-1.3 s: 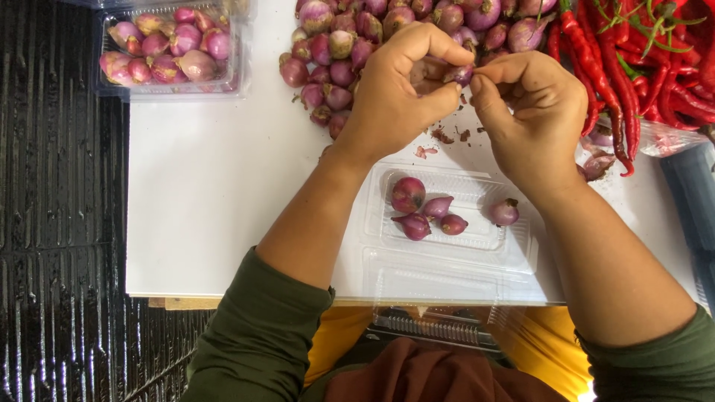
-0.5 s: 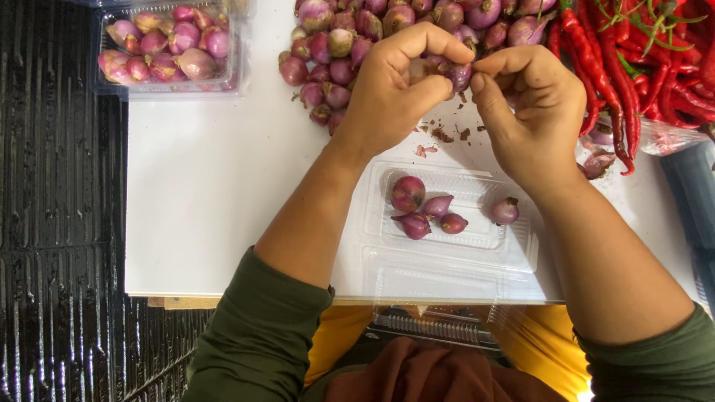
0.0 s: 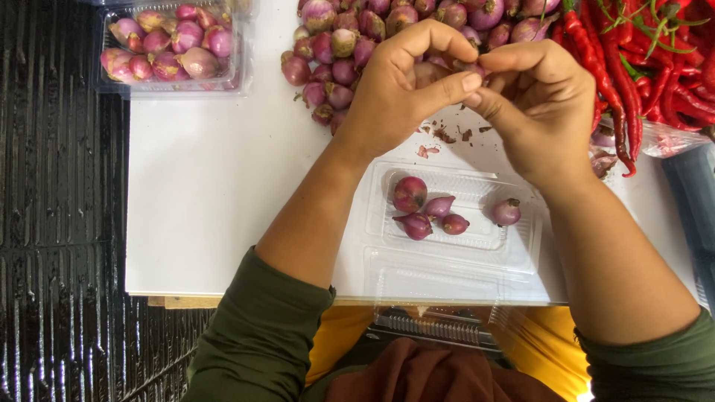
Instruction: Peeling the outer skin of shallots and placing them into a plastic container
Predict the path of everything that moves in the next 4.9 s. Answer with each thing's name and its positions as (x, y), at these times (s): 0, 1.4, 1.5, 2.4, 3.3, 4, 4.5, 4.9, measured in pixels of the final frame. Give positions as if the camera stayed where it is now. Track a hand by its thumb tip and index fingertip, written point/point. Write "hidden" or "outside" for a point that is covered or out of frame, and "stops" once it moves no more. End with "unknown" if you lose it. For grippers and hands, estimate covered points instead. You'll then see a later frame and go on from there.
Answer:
small dark purple shallot: (473, 74) (451, 195) (456, 196) (477, 222) stops
round brownish shallot: hidden (410, 73) (411, 77) (480, 74) (484, 77) (473, 74) (468, 75) (464, 82)
left hand: (480, 78)/(473, 61) (441, 71)/(420, 81) (437, 83)/(413, 94) (478, 102)/(462, 75) (487, 96)/(490, 54) (487, 96)/(476, 49) (491, 99)/(466, 68) (485, 103)/(465, 74)
right hand: (461, 95)/(488, 64) (454, 217)/(436, 197) (458, 221)/(437, 201) (484, 81)/(477, 55) (508, 58)/(497, 73) (491, 70)/(496, 59) (499, 64)/(491, 67) (490, 75)/(492, 77)

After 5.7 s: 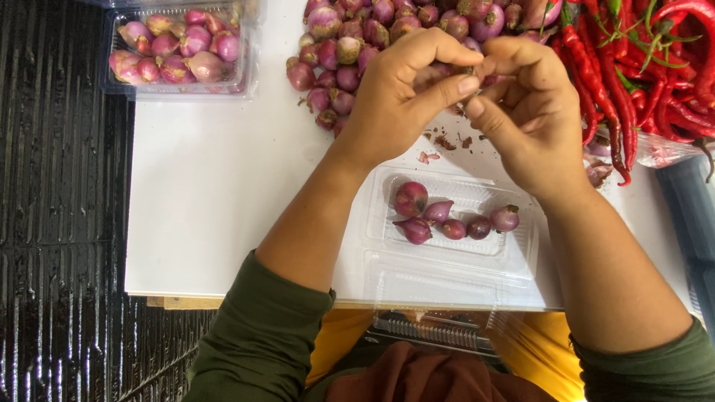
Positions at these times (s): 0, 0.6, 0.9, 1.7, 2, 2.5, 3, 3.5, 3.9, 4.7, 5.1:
round brownish shallot: (465, 76) (476, 79) (519, 50) (482, 89) (476, 94) (473, 83) (469, 78) (475, 78) (460, 57) (471, 205) (471, 205)
plump pale purple shallot: hidden hidden hidden hidden hidden hidden hidden hidden hidden (415, 94) (429, 90)
left hand: (474, 81)/(478, 64) (476, 74)/(467, 78) (475, 73)/(453, 105) (494, 109)/(477, 86) (493, 108)/(474, 96) (476, 102)/(483, 67) (464, 97)/(473, 78) (470, 66)/(461, 84) (467, 67)/(464, 57) (407, 37)/(411, 39) (395, 85)/(407, 101)
right hand: (467, 105)/(492, 51) (469, 99)/(494, 66) (517, 61)/(535, 32) (505, 73)/(488, 69) (490, 85)/(480, 68) (500, 78)/(504, 68) (527, 78)/(515, 80) (478, 94)/(479, 70) (511, 117)/(489, 96) (500, 88)/(483, 83) (476, 102)/(467, 96)

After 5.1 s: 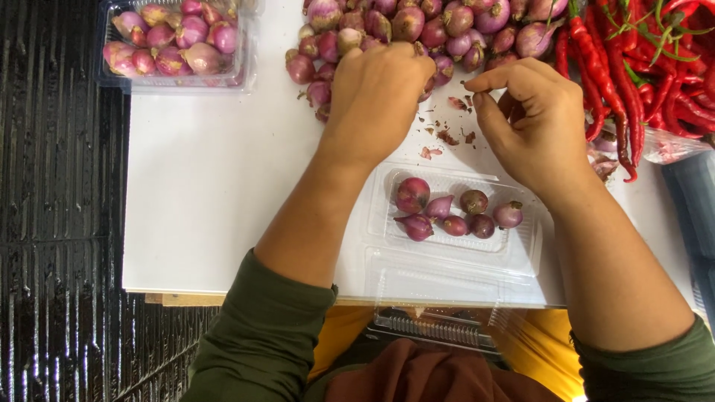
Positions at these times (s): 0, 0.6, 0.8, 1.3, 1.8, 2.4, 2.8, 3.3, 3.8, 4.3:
plump pale purple shallot: (433, 83) (455, 78) (466, 67) (471, 77) (475, 67) (480, 71) (479, 75) (480, 82) (482, 91) (484, 94)
left hand: (398, 78)/(409, 95) (444, 98)/(447, 75) (451, 94)/(485, 44) (458, 103)/(477, 75) (461, 90)/(479, 64) (483, 95)/(488, 41) (481, 96)/(482, 58) (481, 100)/(486, 70) (485, 103)/(493, 79) (485, 104)/(492, 86)
right hand: (481, 96)/(472, 89) (482, 86)/(478, 65) (478, 90)/(486, 59) (473, 92)/(488, 89) (485, 85)/(511, 70) (492, 74)/(498, 54) (492, 79)/(501, 65) (494, 80)/(503, 69) (497, 90)/(510, 80) (495, 92)/(515, 82)

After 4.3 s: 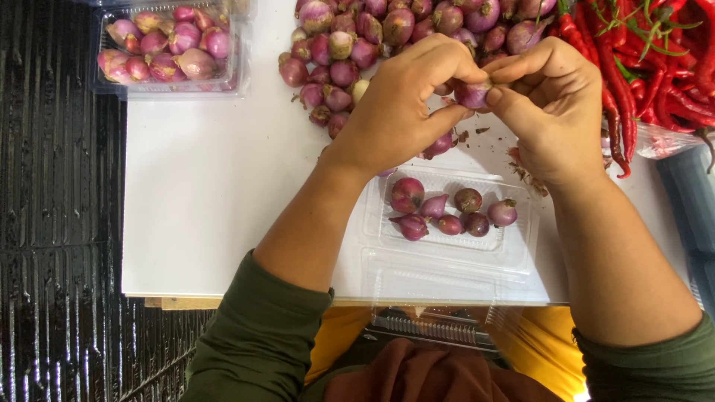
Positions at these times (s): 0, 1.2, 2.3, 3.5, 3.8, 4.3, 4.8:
plump pale purple shallot: (473, 94) (459, 75) (454, 71) (472, 76) (471, 67) (462, 81) (456, 75)
left hand: (474, 104)/(479, 86) (462, 86)/(480, 56) (463, 85)/(475, 53) (485, 100)/(489, 37) (474, 92)/(483, 30) (473, 100)/(476, 38) (467, 87)/(481, 27)
right hand: (485, 91)/(505, 81) (480, 82)/(501, 73) (508, 57)/(509, 66) (486, 79)/(491, 57) (493, 85)/(493, 48) (507, 84)/(502, 61) (475, 79)/(477, 74)

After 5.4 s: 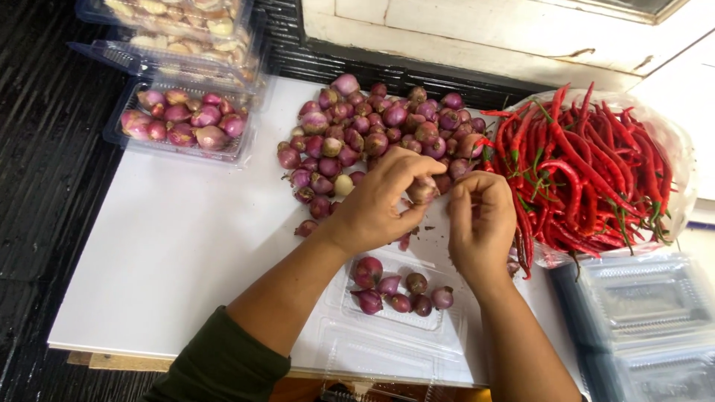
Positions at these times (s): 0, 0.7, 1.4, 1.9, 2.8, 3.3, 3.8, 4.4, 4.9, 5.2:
plump pale purple shallot: (421, 190) (426, 189) (421, 189) (413, 185) (431, 193) (435, 191) (442, 188) (439, 192) (429, 195) (432, 193)
left hand: (424, 198)/(444, 165) (422, 201)/(449, 169) (418, 196)/(444, 166) (411, 192)/(437, 158) (427, 194)/(448, 174) (433, 204)/(449, 163) (441, 205)/(434, 171) (434, 200)/(434, 171) (419, 197)/(432, 174) (420, 195)/(431, 174)
right hand: (461, 186)/(458, 192) (431, 196)/(437, 189) (447, 192)/(443, 186) (456, 187)/(450, 193) (453, 194)/(452, 198) (448, 197)/(450, 169) (444, 207)/(456, 176) (435, 209)/(452, 182) (423, 207)/(444, 184) (427, 209)/(438, 179)

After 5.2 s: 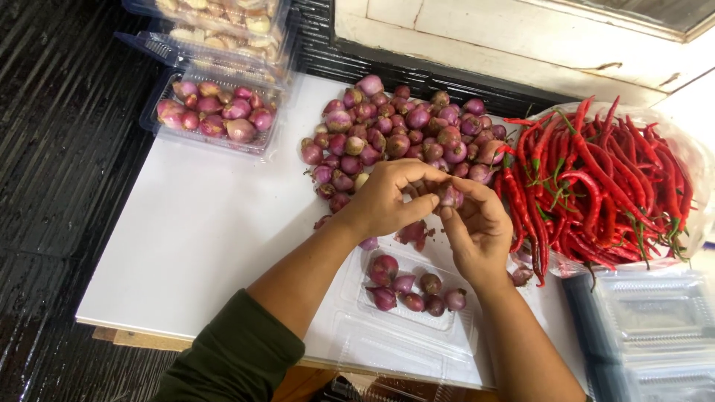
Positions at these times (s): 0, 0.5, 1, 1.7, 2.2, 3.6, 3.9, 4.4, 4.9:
plump pale purple shallot: (449, 195) (447, 197) (445, 194) (447, 198) (448, 200) (486, 193) (488, 190) (461, 193) (462, 192)
left hand: (438, 197)/(450, 177) (437, 200)/(445, 180) (434, 198)/(448, 176) (438, 199)/(447, 181) (440, 204)/(448, 189) (445, 193)/(445, 192) (454, 220)/(452, 213) (457, 206)/(446, 202) (452, 204)/(444, 196)
right hand: (443, 211)/(455, 182) (442, 208)/(451, 179) (451, 204)/(457, 177) (451, 207)/(455, 179) (450, 209)/(455, 183) (490, 200)/(495, 177) (500, 197)/(499, 174) (465, 205)/(476, 186) (462, 204)/(475, 186)

